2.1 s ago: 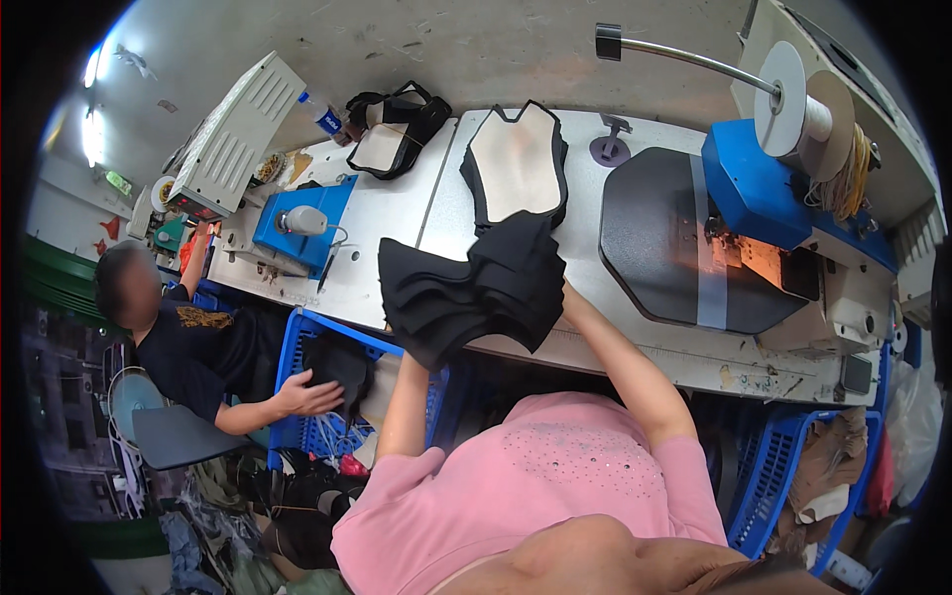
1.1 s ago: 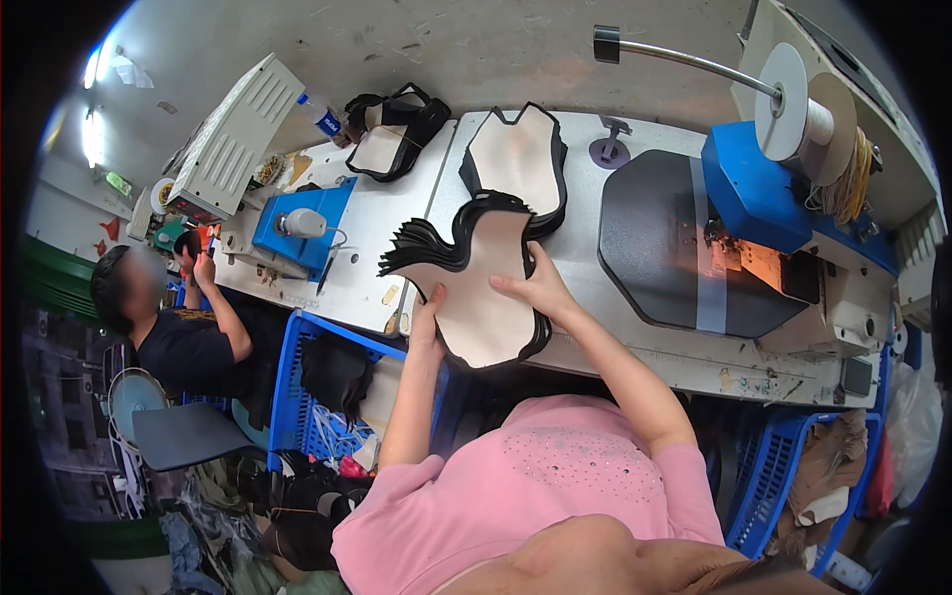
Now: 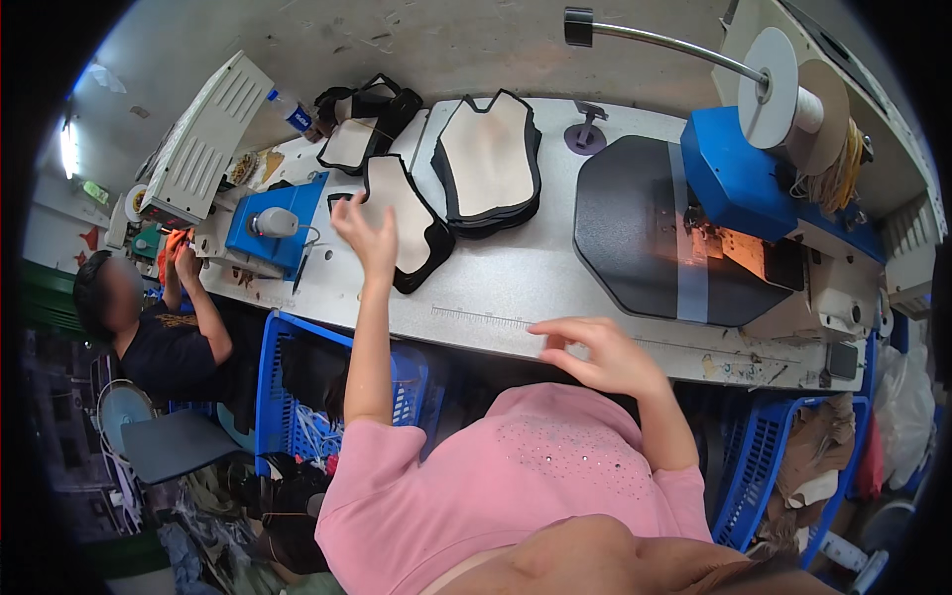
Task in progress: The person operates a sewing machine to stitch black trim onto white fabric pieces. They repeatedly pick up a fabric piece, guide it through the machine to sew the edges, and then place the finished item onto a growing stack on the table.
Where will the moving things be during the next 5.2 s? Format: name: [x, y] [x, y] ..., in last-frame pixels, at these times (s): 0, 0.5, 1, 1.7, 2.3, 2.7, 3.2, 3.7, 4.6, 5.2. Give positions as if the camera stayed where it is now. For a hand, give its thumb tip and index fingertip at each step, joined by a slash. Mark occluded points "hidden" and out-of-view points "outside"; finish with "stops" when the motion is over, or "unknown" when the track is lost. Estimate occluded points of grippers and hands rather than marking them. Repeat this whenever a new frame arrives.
white fabric piece with black edge and back: [488, 156] [491, 150] [502, 129] [663, 327] [649, 320] [652, 315] [647, 310] [647, 284] [639, 201] [640, 156]
left hand: [392, 209]/[364, 194] [508, 210]/[508, 197] [493, 150]/[494, 160] [660, 284]/[676, 248] [669, 274]/[672, 243] [681, 258]/[675, 237] [683, 262]/[670, 249] [680, 271]/[666, 241] [667, 258]/[680, 227] [655, 235]/[679, 223]
right hand: [550, 350]/[538, 328] [675, 292]/[672, 284] [678, 286]/[674, 274] [684, 293]/[691, 268] [687, 260]/[695, 235] [690, 249]/[696, 227] [698, 261]/[698, 239] [700, 259]/[701, 239] [698, 260]/[703, 241] [712, 265]/[710, 254]

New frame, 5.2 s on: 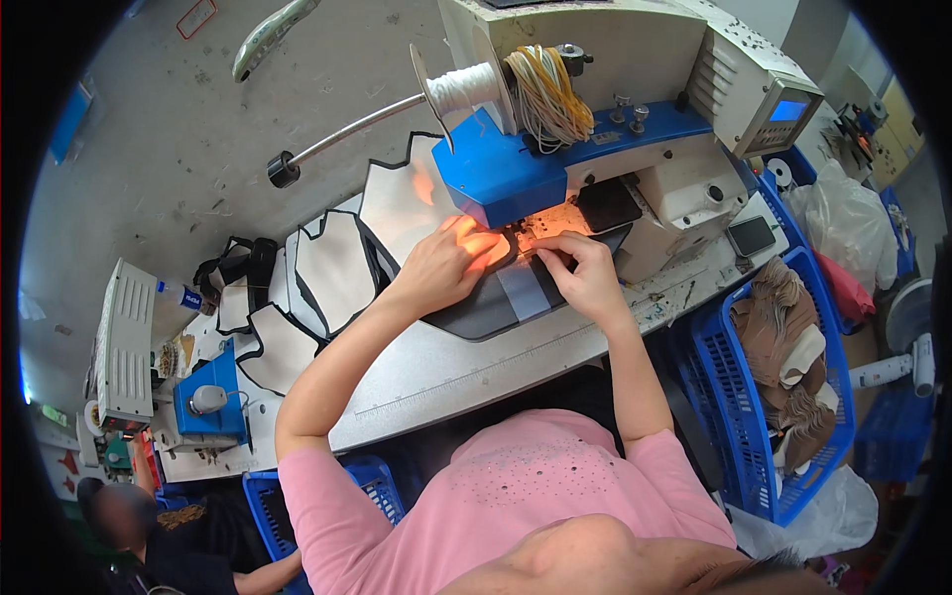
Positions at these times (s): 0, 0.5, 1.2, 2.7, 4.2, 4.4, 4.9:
white fabric piece with black edge and back: [419, 211] [402, 213] [406, 284] [406, 262] [448, 261] [435, 247] [414, 226]
left hand: [482, 260]/[497, 238] [482, 251]/[492, 234] [500, 266]/[491, 257] [476, 254]/[494, 239] [479, 242]/[477, 221] [465, 222]/[465, 203] [409, 200]/[396, 183]
right hand: [543, 254]/[537, 245] [545, 254]/[539, 245] [541, 255]/[537, 250] [545, 257]/[534, 248] [528, 270]/[521, 261] [523, 267]/[512, 255] [518, 260]/[510, 243]

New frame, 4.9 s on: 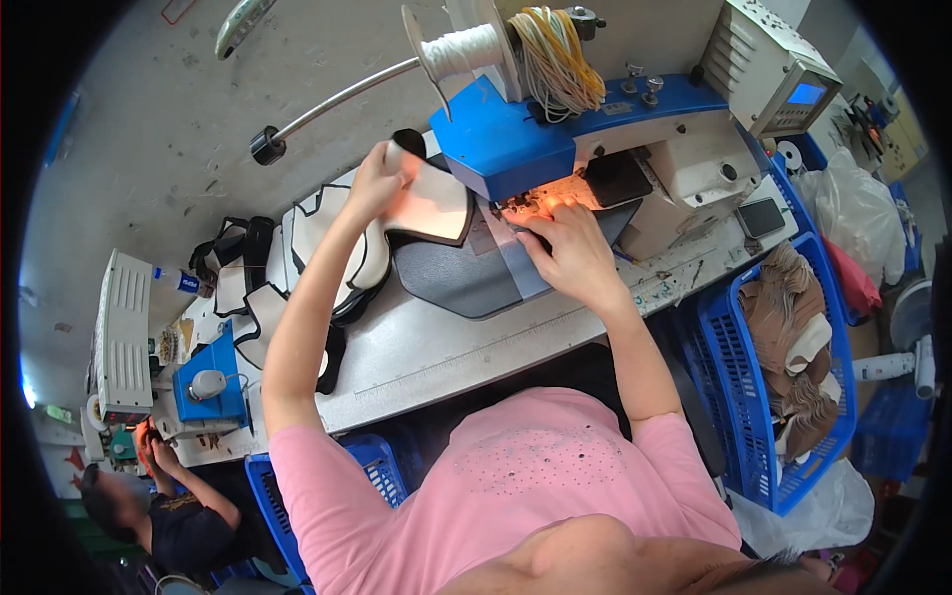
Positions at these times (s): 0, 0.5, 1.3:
white fabric piece with black edge and back: [409, 201] [338, 305] [425, 320]
left hand: [403, 174]/[389, 157] [302, 283]/[312, 265] [371, 307]/[383, 293]
right hand: [519, 235]/[510, 217] [468, 287]/[465, 243] [456, 271]/[446, 251]

